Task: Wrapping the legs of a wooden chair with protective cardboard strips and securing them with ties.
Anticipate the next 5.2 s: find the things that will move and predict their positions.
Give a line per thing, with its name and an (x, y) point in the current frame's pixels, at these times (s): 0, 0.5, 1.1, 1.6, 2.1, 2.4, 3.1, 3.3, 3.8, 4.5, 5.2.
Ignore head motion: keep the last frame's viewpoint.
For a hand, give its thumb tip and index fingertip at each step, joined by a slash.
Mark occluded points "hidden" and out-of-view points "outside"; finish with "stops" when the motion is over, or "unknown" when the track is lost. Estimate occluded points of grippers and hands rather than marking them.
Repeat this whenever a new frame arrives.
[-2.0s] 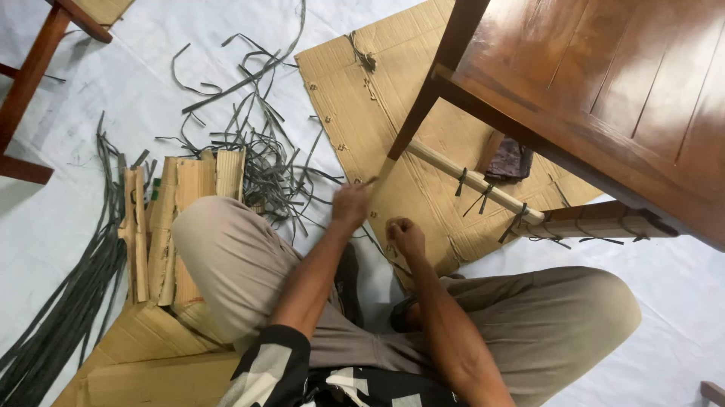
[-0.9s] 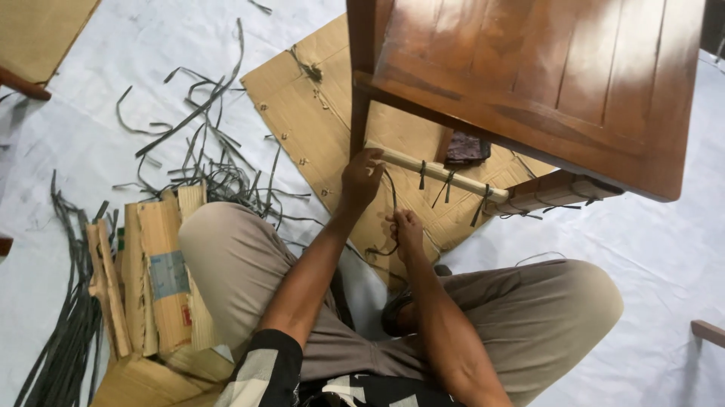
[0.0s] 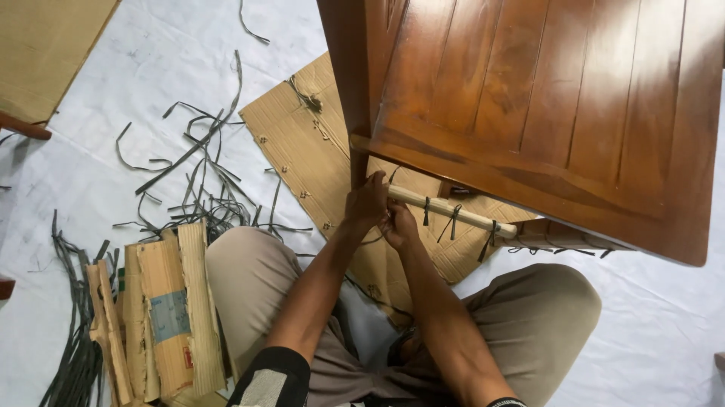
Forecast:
left hand: (384, 195)/(383, 179) (389, 185)/(390, 182) (390, 189)/(387, 184) (384, 196)/(388, 194) (392, 188)/(389, 185) (394, 188)/(393, 184) (393, 188)/(392, 185) (394, 190)/(398, 184) (390, 191)/(396, 186) (391, 191)/(394, 191) (388, 191)/(393, 192)
right hand: (387, 200)/(391, 195) (385, 206)/(385, 199) (395, 181)/(392, 193) (406, 163)/(396, 177) (399, 189)/(395, 199) (398, 202)/(411, 190) (388, 208)/(385, 208) (388, 208)/(393, 202) (388, 213)/(390, 198) (396, 199)/(394, 197) (394, 196)/(395, 198)

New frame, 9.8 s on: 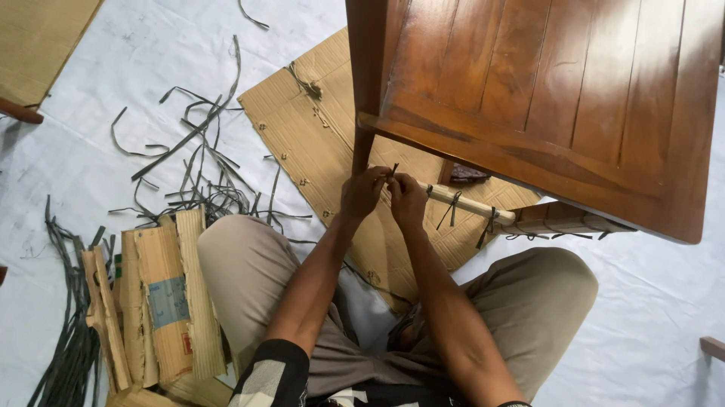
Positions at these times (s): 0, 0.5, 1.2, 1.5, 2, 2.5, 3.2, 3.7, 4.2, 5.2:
wooden chair: (524, 111) (524, 111) (524, 111) (524, 111) (524, 111) (524, 111) (524, 111) (524, 111) (524, 111) (509, 98)
black tie strip: (391, 175) (393, 175) (386, 171) (388, 171) (389, 174) (389, 174) (389, 179) (389, 182) (389, 181) (448, 182)
left hand: (385, 178)/(389, 171) (385, 178)/(386, 173) (386, 175)/(387, 172) (385, 174)/(387, 173) (385, 173)/(385, 173) (382, 179)/(383, 175) (383, 176)/(384, 173) (387, 176)/(387, 174) (383, 175)/(382, 169) (354, 88)/(372, 78)
right hand: (391, 180)/(390, 179) (393, 178)/(399, 177) (388, 179)/(391, 176) (389, 180)/(391, 177) (389, 179)/(389, 176) (388, 182)/(388, 177) (393, 189)/(394, 189) (385, 198)/(390, 201) (396, 207)/(398, 208) (620, 204)/(668, 200)

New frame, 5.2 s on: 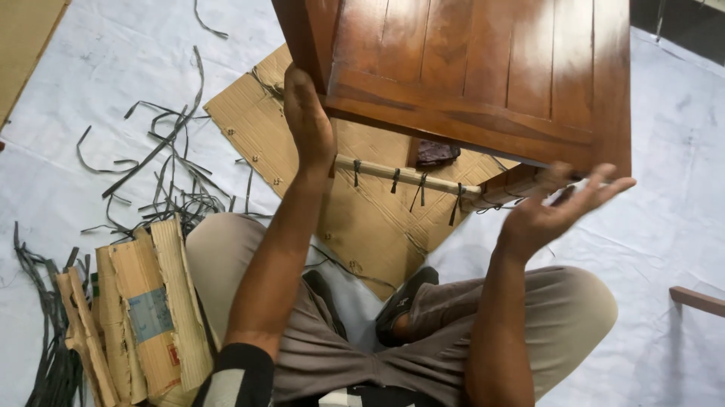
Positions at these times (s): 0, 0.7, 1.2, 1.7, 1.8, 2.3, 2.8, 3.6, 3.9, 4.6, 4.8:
wooden chair: (459, 85) (501, 72) (492, 71) (492, 71) (493, 68) (487, 70) (482, 67) (494, 73) (493, 76) (474, 76) (467, 62)
left hand: (301, 84)/(323, 75) (375, 88)/(369, 57) (402, 97)/(381, 67) (402, 115)/(379, 84) (403, 114)/(381, 84) (422, 107)/(360, 68) (409, 123)/(388, 96) (417, 104)/(393, 72) (420, 113)/(394, 81) (398, 112)/(370, 84) (377, 84)/(352, 53)
right hand: (569, 174)/(615, 167) (605, 110)/(660, 95) (600, 106)/(641, 87) (598, 97)/(641, 76) (600, 94)/(636, 75) (634, 89)/(629, 79) (628, 100)/(627, 88) (630, 126)/(645, 120) (634, 126)/(650, 119) (636, 107)/(644, 102) (637, 103)/(643, 97)

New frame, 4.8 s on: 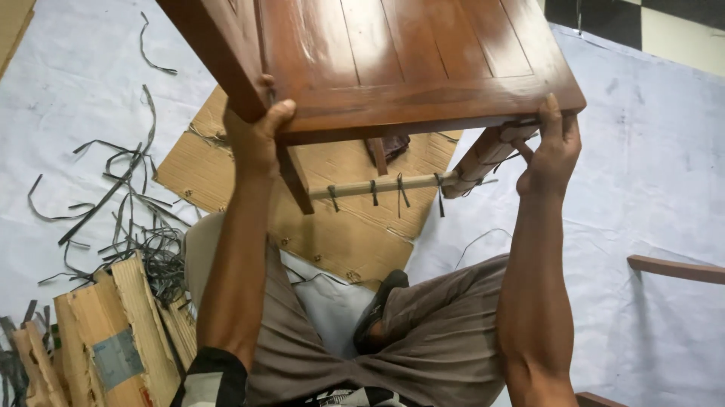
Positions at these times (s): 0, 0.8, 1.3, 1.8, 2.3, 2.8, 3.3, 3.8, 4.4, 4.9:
wooden chair: (391, 74) (346, 97) (353, 103) (398, 72) (420, 71) (430, 62) (427, 64) (413, 69) stops
folded cardboard strip: (145, 324) (145, 324) (145, 324) (145, 324) (145, 324) (145, 324) (145, 324) (145, 324) (145, 324) (134, 312)
left hand: (299, 106)/(269, 80) (218, 110)/(206, 77) (232, 117)/(223, 84) (311, 107)/(288, 82) (355, 109)/(317, 82) (356, 106)/(358, 79) (357, 131)/(357, 93) (320, 210)/(321, 213) (214, 282)/(208, 276) (174, 310)/(176, 306)
right hand: (546, 95)/(554, 88) (482, 189)/(482, 172) (486, 178)/(487, 175) (548, 93)/(538, 79) (466, 92)/(515, 80) (515, 61)/(546, 36) (494, 95)/(513, 87) (338, 227)/(337, 229) (275, 277)/(278, 273) (290, 273)/(292, 268)

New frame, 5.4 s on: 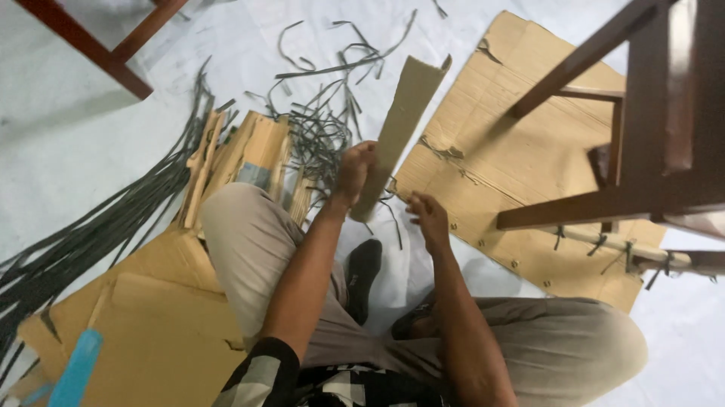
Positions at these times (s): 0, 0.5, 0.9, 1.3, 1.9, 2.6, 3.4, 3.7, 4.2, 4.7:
folded cardboard strip: (399, 136) (536, 208) (557, 217) (575, 216) (563, 217) (559, 211) (559, 211) (559, 211) (576, 208) (581, 217)
black tie strip: hidden hidden hidden hidden hidden hidden (445, 189) (484, 203) (591, 277) (586, 263)
left hand: (376, 158)/(384, 152) (497, 205)/(501, 197) (516, 216)/(522, 209) (547, 222)/(555, 200) (539, 228)/(540, 197) (436, 215)/(435, 203) (443, 203)/(441, 194) (486, 208)/(481, 205) (570, 226)/(572, 180) (586, 234)/(596, 192)
right hand: (414, 199)/(415, 192) (529, 227)/(539, 216) (546, 231)/(574, 226) (538, 232)/(572, 229) (540, 232)/(573, 236) (442, 232)/(445, 231) (443, 215)/(439, 215) (495, 219)/(488, 217) (603, 281)/(593, 280) (605, 234)/(603, 227)

